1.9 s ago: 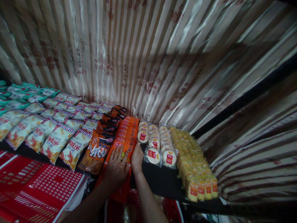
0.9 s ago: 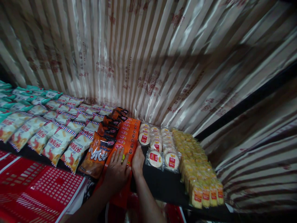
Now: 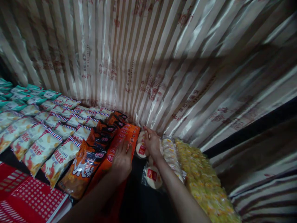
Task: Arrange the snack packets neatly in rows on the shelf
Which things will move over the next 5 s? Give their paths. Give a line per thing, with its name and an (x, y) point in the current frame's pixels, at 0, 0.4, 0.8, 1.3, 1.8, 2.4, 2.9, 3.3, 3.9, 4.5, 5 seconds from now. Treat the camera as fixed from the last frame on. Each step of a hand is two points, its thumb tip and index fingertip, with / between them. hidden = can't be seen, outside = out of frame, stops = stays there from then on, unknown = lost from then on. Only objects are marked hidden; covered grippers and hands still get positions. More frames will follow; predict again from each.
long orange snack packet: (115, 162) (117, 162) (116, 163) (116, 164) (116, 164) (109, 170) stops
round rice cracker packet with red label: (152, 177) (152, 177) (152, 177) (152, 177) (152, 177) (152, 177) (152, 177) (152, 177) (152, 177) (151, 178) (150, 182)
left hand: (128, 156)/(131, 146) (133, 135)/(133, 129) (132, 134)/(132, 127) (132, 133)/(133, 127) (132, 134)/(133, 129) (137, 145)/(138, 137) (149, 192)/(151, 176) outside outside (144, 185)/(144, 170) (145, 188)/(143, 177)
right hand: (146, 132)/(143, 128) (141, 127)/(139, 127) (140, 127)/(138, 129) (139, 128)/(137, 128) (139, 128)/(137, 127) (146, 125)/(144, 122) (164, 153)/(160, 146) outside outside (161, 206)/(158, 192) (159, 201)/(157, 188)

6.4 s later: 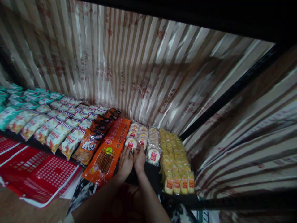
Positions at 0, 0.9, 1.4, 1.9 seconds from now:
round rice cracker packet with red label: (131, 145) (131, 140) stops
left hand: (130, 155)/(130, 148) (131, 150)/(132, 144) (134, 149)/(137, 144) (141, 148)/(141, 141)
right hand: (136, 149)/(137, 144) (135, 145)/(135, 142) (134, 146)/(133, 142) (132, 148)/(131, 142)

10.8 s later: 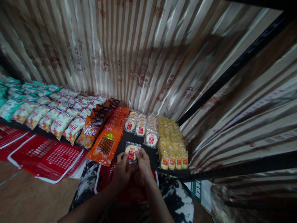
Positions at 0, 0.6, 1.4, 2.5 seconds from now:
round rice cracker packet with red label: (132, 153) (130, 144) (130, 136) (129, 128)
left hand: (128, 165)/(130, 155) (128, 156)/(130, 147) (130, 149)/(130, 138) (131, 140)/(130, 132)
right hand: (135, 150)/(135, 148) (134, 142)/(134, 139) (134, 136)/(136, 133) (134, 132)/(136, 127)

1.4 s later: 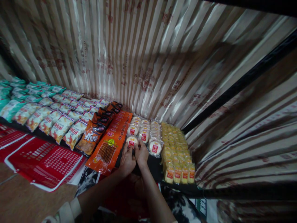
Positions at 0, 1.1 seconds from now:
round rice cracker packet with red label: (132, 143) (131, 135)
left hand: (132, 158)/(132, 146) (133, 148)/(132, 139)

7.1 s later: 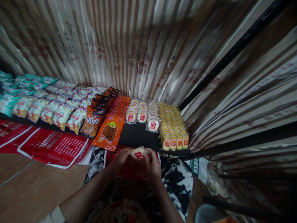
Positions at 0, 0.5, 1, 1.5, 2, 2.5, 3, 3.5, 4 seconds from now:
round rice cracker packet with red label: (139, 154) (137, 152) (140, 146) (137, 147) (135, 150) (136, 148) (135, 136) (134, 127) (132, 122)
left hand: (133, 150)/(136, 153) (135, 151)/(134, 152) (133, 146)/(134, 147) (134, 146)/(133, 145) (130, 148)/(134, 148) (133, 143)/(137, 142) (129, 141)/(131, 133) (132, 140)/(133, 131) (131, 136)/(132, 126)
right hand: (146, 154)/(145, 150) (144, 152)/(146, 148) (143, 150)/(144, 148) (139, 154)/(136, 152) (137, 155)/(143, 143) (135, 152)/(137, 146) (135, 140)/(137, 138) (135, 128)/(136, 128) (135, 124)/(135, 122)

